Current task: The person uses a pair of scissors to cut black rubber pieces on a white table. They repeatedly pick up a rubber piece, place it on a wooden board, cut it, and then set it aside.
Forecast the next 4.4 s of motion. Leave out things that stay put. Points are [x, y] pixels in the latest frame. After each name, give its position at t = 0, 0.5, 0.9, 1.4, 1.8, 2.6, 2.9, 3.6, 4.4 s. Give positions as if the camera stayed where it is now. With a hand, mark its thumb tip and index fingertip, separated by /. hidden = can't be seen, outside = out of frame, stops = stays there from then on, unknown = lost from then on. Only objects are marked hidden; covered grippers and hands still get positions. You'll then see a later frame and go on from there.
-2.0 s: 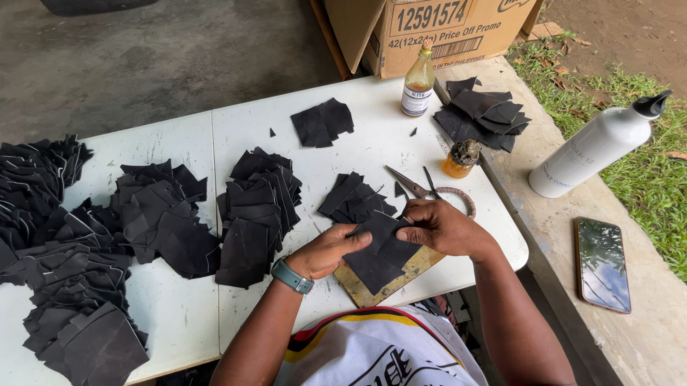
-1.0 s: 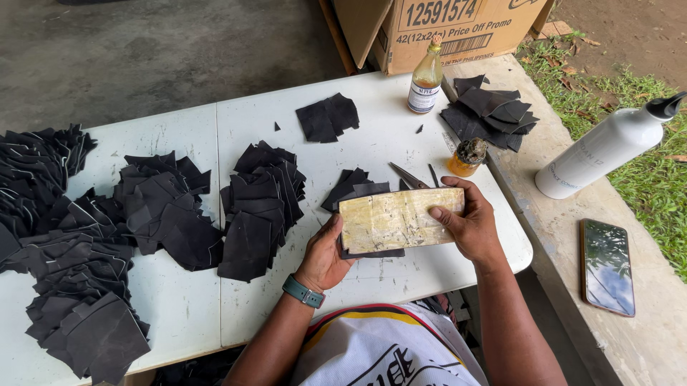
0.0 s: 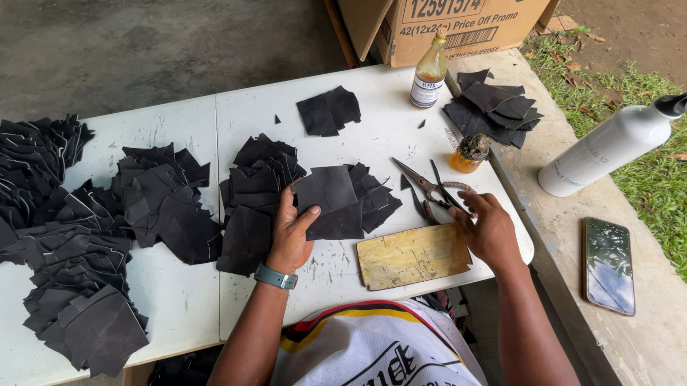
large metal scissors with wrapped handles: [432, 191] [439, 188] [438, 227] [412, 240] [411, 239] [410, 236] [407, 236] [414, 232] [419, 221]
black rubber piece: [328, 203] [340, 213] [356, 174] [361, 165] [360, 167] [365, 178] [365, 179] [378, 203] [387, 221]
left hand: [319, 208]/[309, 177] [341, 228]/[299, 170] [366, 205]/[356, 175] [372, 188]/[363, 159] [371, 191]/[361, 160] [377, 203]/[370, 171] [371, 200]/[364, 163] [378, 214]/[380, 180] [384, 228]/[389, 196]
right hand: [452, 214]/[461, 198] [463, 219]/[462, 196] [405, 249]/[422, 241] [388, 251]/[396, 249] [387, 253]/[394, 250] [387, 244]/[395, 247] [387, 245]/[392, 256] [394, 247]/[394, 255] [400, 242]/[397, 246]

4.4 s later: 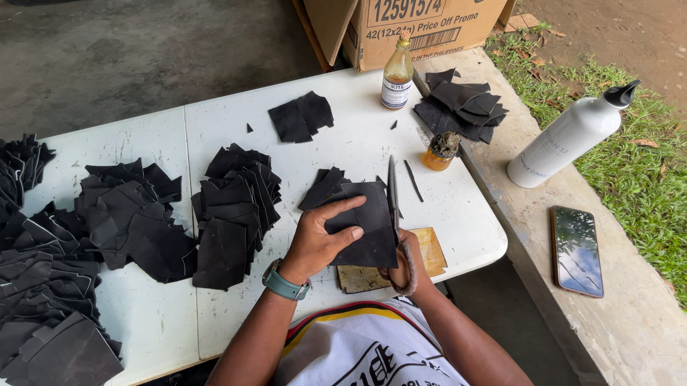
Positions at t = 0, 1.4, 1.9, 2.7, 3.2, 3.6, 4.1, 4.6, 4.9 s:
large metal scissors with wrapped handles: [395, 222] [440, 199] stops
black rubber piece: [362, 224] [219, 259] stops
black rubber piece: hidden [342, 200] [341, 196] [335, 192] [327, 196] [334, 204] [333, 211] [353, 234] [350, 249]
left hand: [360, 231]/[364, 200] [332, 197]/[324, 180] [331, 197]/[318, 184] [313, 192]/[313, 187] [335, 219]/[330, 197] [343, 241]/[340, 212] [336, 243]/[332, 206] [344, 235]/[333, 196] [352, 245]/[342, 236]
right hand: [380, 243]/[377, 247] [341, 223]/[340, 193] [364, 211]/[369, 187] [348, 226]/[350, 200] [355, 228]/[358, 212] [362, 222]/[362, 221] [358, 236]/[356, 226] [382, 243]/[365, 221] [369, 220]/[360, 199]

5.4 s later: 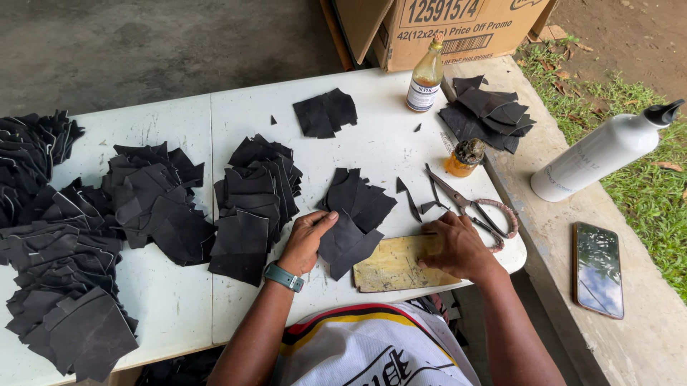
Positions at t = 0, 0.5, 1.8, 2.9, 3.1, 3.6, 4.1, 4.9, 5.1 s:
large metal scissors with wrapped handles: [464, 204] [464, 204] [464, 202] [410, 254] [396, 254] [393, 252] [394, 248] [399, 239] [399, 240]
yellowish rectangular wooden board: [407, 263] [436, 232] [409, 256] stops
black rubber piece: [347, 243] [347, 243] [339, 225] [347, 181] [351, 186] [353, 193] [359, 204] [367, 216] [367, 216]
left hand: [335, 216]/[340, 222] [331, 212]/[338, 214] [333, 206]/[324, 195] [352, 179]/[346, 139] [362, 189]/[358, 146] [365, 190]/[364, 153] [369, 202]/[370, 166] [378, 215]/[378, 176] [378, 216]/[379, 176]
right hand: [423, 268]/[426, 229] [465, 223]/[460, 209] [455, 227]/[455, 210] [395, 277]/[395, 263] [377, 264]/[390, 266] [381, 267]/[389, 277] [380, 264]/[384, 275] [380, 248]/[382, 250] [381, 247]/[382, 254]

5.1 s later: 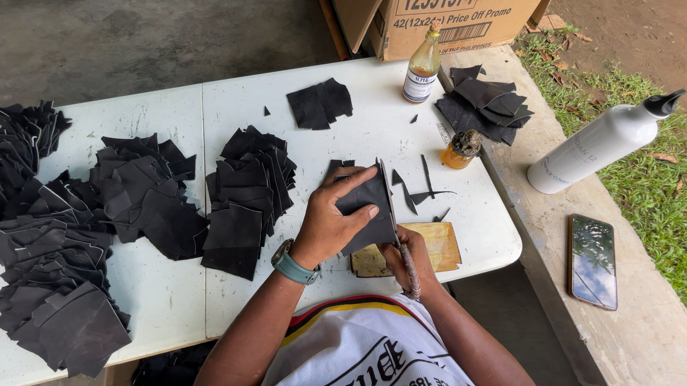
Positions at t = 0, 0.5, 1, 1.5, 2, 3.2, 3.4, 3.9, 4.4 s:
large metal scissors with wrapped handles: [395, 234] [394, 231] [465, 210] [474, 205] [467, 203] stops
yellowish rectangular wooden board: [406, 250] [406, 250] [406, 250] [406, 250] [406, 250] [406, 250] [404, 248] [404, 252] [419, 208]
black rubber piece: [363, 210] [363, 209] [273, 211] [236, 245] [227, 247] stops
black rubber piece: hidden hidden hidden hidden [350, 192] [335, 219] [339, 219] [331, 206] [336, 194]
left hand: [374, 209]/[374, 169] [373, 210]/[374, 170] [289, 197]/[289, 175] [246, 244]/[237, 212] [340, 191]/[335, 175] [305, 190]/[321, 192] [324, 203]/[333, 195] [307, 194]/[320, 189] [303, 195]/[313, 190]
right hand: [377, 241]/[378, 248] [382, 244]/[379, 248] [456, 231]/[474, 213] [482, 227]/[497, 208] [349, 202]/[362, 186] [408, 257]/[433, 219] [408, 257]/[438, 223] [414, 256]/[439, 228] [454, 215]/[459, 211]

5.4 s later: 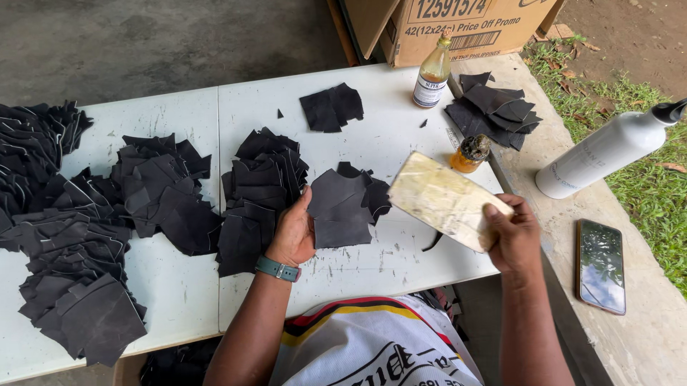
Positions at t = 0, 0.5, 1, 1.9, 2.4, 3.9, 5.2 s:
large metal scissors with wrapped handles: [477, 206] [477, 206] [477, 206] [477, 206] [479, 206] [400, 238] [395, 236]
yellowish rectangular wooden board: [450, 202] [444, 209] [422, 208] [379, 222] [399, 253] stops
black rubber piece: [340, 209] [343, 215] [342, 217] [342, 214] [320, 194] [350, 161] [345, 166]
left hand: [306, 188]/[333, 187] [297, 189]/[339, 193] [298, 190]/[339, 195] [319, 204]/[339, 200] [318, 204]/[296, 163] [363, 183]/[357, 155] [357, 185]/[349, 159]
right hand: [490, 207]/[497, 199] [485, 210]/[490, 202] [454, 201]/[449, 194] [410, 208]/[415, 199] [481, 226]/[493, 205] [378, 248]/[388, 248] [379, 257]/[384, 250]

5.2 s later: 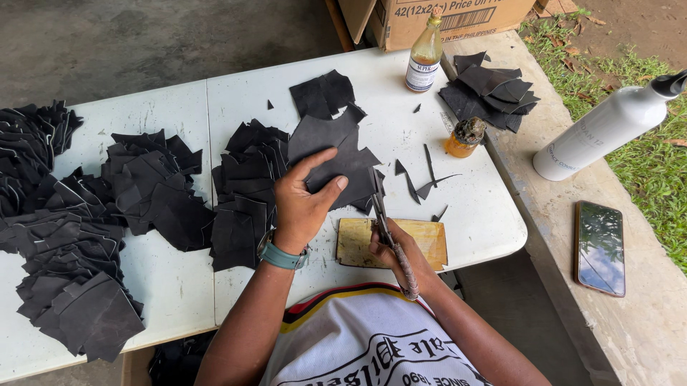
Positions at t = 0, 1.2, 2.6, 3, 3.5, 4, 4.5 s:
large metal scissors with wrapped handles: [384, 228] [391, 223] [466, 192] stops
yellowish rectangular wooden board: [392, 244] [392, 244] [392, 244] [392, 244] [392, 244] [392, 244] [411, 238]
black rubber piece: [333, 159] [354, 188] [251, 218] [241, 238] stops
black rubber piece: hidden hidden [350, 184] [350, 184] [356, 181] [352, 180] [349, 205]
left hand: [344, 178]/[334, 151] [364, 208]/[360, 180] [257, 219]/[235, 182] [244, 245]/[221, 208] [357, 186]/[326, 161] [341, 176]/[333, 166] [338, 213]/[344, 197]
right hand: [371, 250]/[377, 242] [374, 230]/[375, 236] [460, 215]/[475, 197] [487, 216]/[492, 190] [371, 202]/[373, 180] [413, 239]/[423, 204] [424, 234]/[434, 221]

